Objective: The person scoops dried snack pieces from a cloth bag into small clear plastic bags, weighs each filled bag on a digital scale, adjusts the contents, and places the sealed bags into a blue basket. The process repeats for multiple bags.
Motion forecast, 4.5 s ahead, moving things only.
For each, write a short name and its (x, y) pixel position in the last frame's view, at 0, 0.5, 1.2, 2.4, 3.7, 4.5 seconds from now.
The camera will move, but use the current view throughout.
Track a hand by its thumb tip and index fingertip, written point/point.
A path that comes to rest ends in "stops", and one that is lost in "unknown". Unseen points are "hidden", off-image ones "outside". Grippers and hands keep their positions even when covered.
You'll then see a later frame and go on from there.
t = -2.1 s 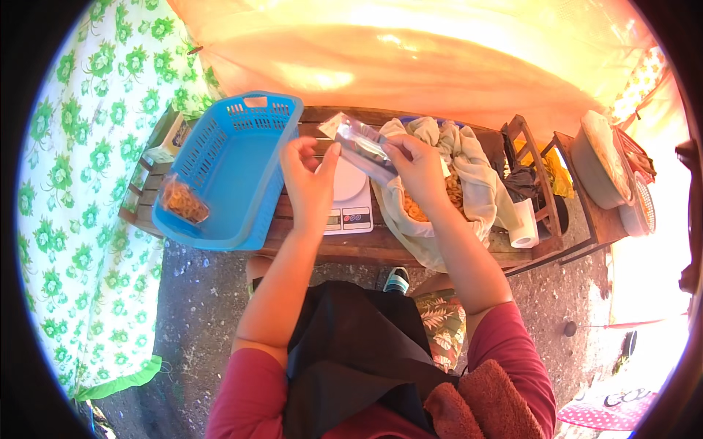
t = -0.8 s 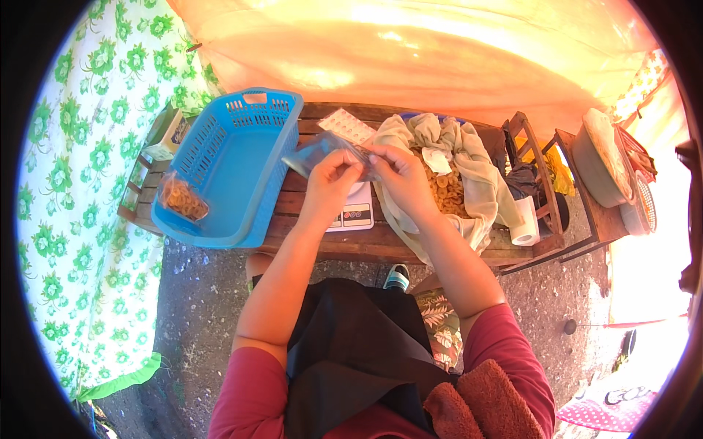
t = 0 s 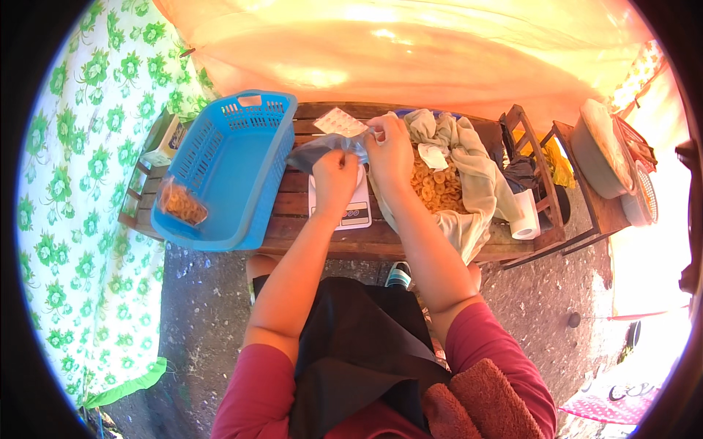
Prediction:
clear silver-backed plastic pouch: (324, 151) (316, 156) (340, 135) (346, 155) (344, 151) (361, 168)
left hand: (348, 153)/(349, 163) (359, 155)/(353, 164) (315, 149)/(303, 139) (345, 169)/(348, 172) (305, 156)/(300, 166) (327, 164)/(307, 153)
right hand: (372, 131)/(375, 128) (372, 159)/(362, 142) (394, 130)/(385, 138) (357, 159)/(356, 161) (380, 143)/(397, 129) (393, 156)/(397, 157)

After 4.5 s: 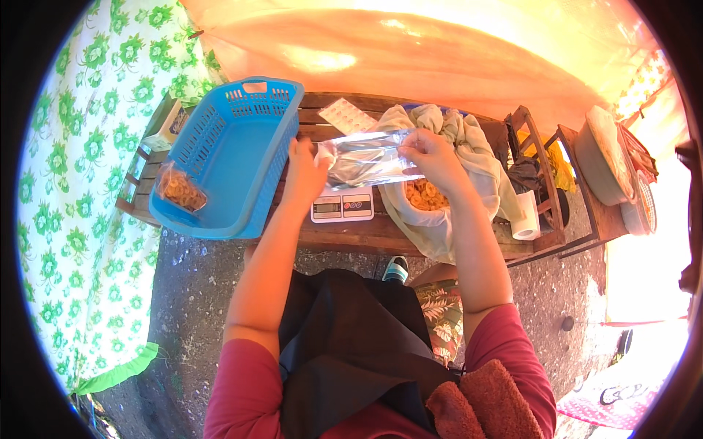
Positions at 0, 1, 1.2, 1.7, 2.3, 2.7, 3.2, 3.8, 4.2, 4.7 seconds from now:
clear silver-backed plastic pouch: (367, 159) (369, 175) (371, 177) (391, 166) (388, 171) (409, 146) (400, 142) (393, 152) (404, 166) (390, 159)
handful of dried snack pieces: hidden hidden (438, 181) (451, 156) (446, 170) (432, 129) hidden hidden hidden hidden
left hand: (332, 154)/(312, 142) (389, 201)/(382, 143) (390, 203)/(384, 147) (415, 188)/(417, 134) (407, 191)/(408, 138) (435, 171)/(420, 115) (421, 161)/(407, 109) (411, 173)/(398, 121) (420, 186)/(414, 133) (409, 181)/(395, 128)
right hand: (400, 149)/(404, 150) (413, 206)/(418, 193) (429, 187)/(427, 179) (454, 156)/(450, 152) (445, 166)/(440, 163) (436, 136)/(433, 130) (441, 162)/(438, 160) (440, 175)/(436, 173) (438, 147)/(433, 140) (424, 183)/(423, 182)

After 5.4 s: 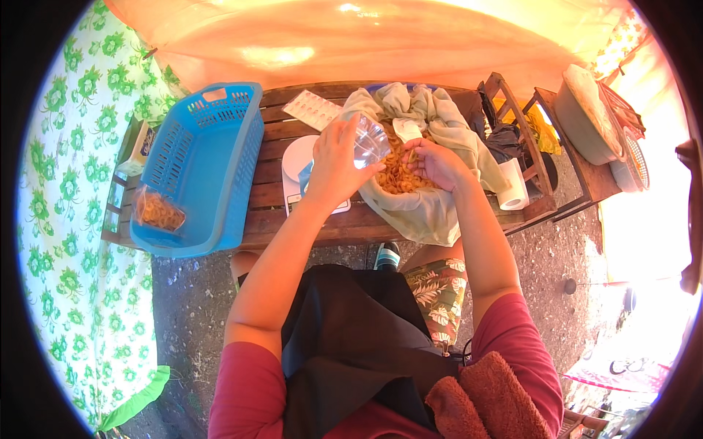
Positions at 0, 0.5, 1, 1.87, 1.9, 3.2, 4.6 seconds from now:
clear silver-backed plastic pouch: (357, 148) (357, 149) (358, 151) (360, 153) (360, 153) (360, 162) (359, 161)
right hand: (416, 149)/(409, 150) (414, 148)/(412, 152) (418, 146)/(407, 146) (418, 150)/(409, 148) (419, 149)/(410, 148) (429, 130)/(418, 118) (405, 188)/(418, 176)

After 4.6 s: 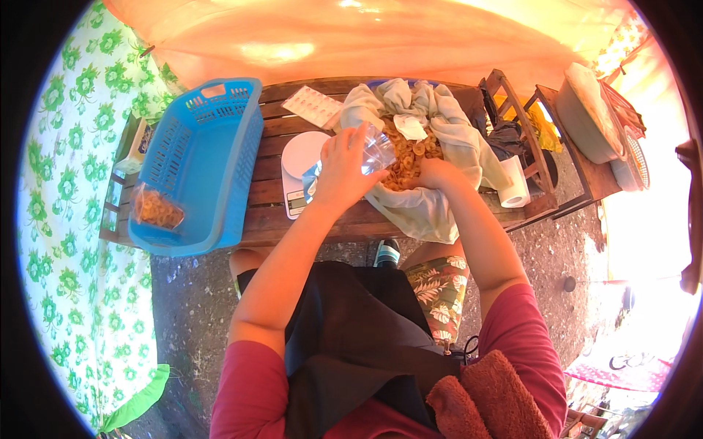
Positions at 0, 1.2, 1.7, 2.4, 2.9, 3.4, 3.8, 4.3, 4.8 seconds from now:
handful of dried snack pieces: hidden hidden hidden hidden hidden hidden (426, 151) (413, 137) (394, 136)
left hand: (382, 173)/(364, 124) (380, 174)/(364, 124) (382, 176)/(365, 125) (388, 180)/(373, 129) (387, 169)/(365, 119) (383, 167)/(361, 117) (386, 177)/(373, 127) (391, 175)/(378, 125) (397, 169)/(374, 120)
right hand: (406, 185)/(419, 172) (432, 141)/(426, 137) (436, 141)/(429, 141) (425, 132)/(410, 124) (408, 141)/(405, 137) (392, 177)/(390, 171) (424, 139)/(417, 137) (415, 137)/(405, 127) (402, 128)/(388, 114)

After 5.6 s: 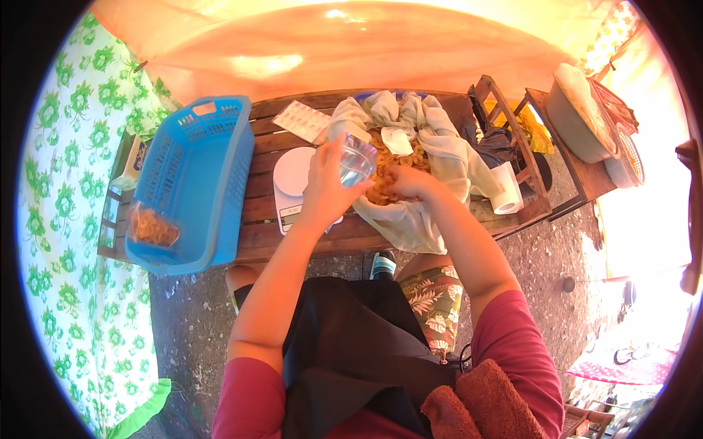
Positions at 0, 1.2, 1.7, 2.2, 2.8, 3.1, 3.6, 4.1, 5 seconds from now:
handful of dried snack pieces: hidden hidden hidden (401, 171) (411, 153) (382, 141) hidden hidden hidden
left hand: (367, 183)/(343, 134) (381, 183)/(363, 135) (361, 172)/(331, 125) (366, 180)/(341, 132) (374, 190)/(359, 141) (385, 179)/(363, 130) (373, 167)/(346, 121) (367, 169)/(339, 123) (375, 183)/(354, 133)
right hand: (383, 195)/(385, 183) (397, 141)/(384, 125) (384, 194)/(401, 180) (400, 170)/(392, 165) (409, 149)/(402, 144) (387, 138)/(374, 129) (397, 148)/(400, 144) (385, 202)/(388, 193) (403, 150)/(398, 142)

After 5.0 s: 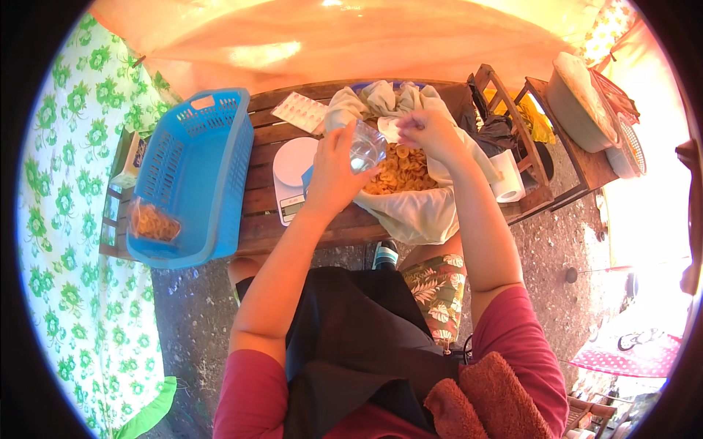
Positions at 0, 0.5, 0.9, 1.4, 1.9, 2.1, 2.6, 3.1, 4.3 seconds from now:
clear silver-backed plastic pouch: (356, 151) (351, 162) (355, 165) (354, 162) (351, 162) (349, 163) (351, 157) (348, 155) (341, 157)
left hand: (374, 171)/(353, 121) (372, 179)/(351, 131) (372, 182)/(356, 133) (374, 181)/(354, 130) (369, 180)/(348, 132) (367, 181)/(349, 132) (371, 174)/(348, 126) (366, 173)/(342, 126) (358, 175)/(335, 128)
right hand: (402, 138)/(398, 130) (408, 157)/(408, 160) (393, 137)/(390, 140) (370, 194)/(384, 185) (406, 148)/(393, 145) (409, 151)/(395, 141) (388, 132)/(375, 121) (374, 182)/(377, 175) (372, 188)/(376, 176)

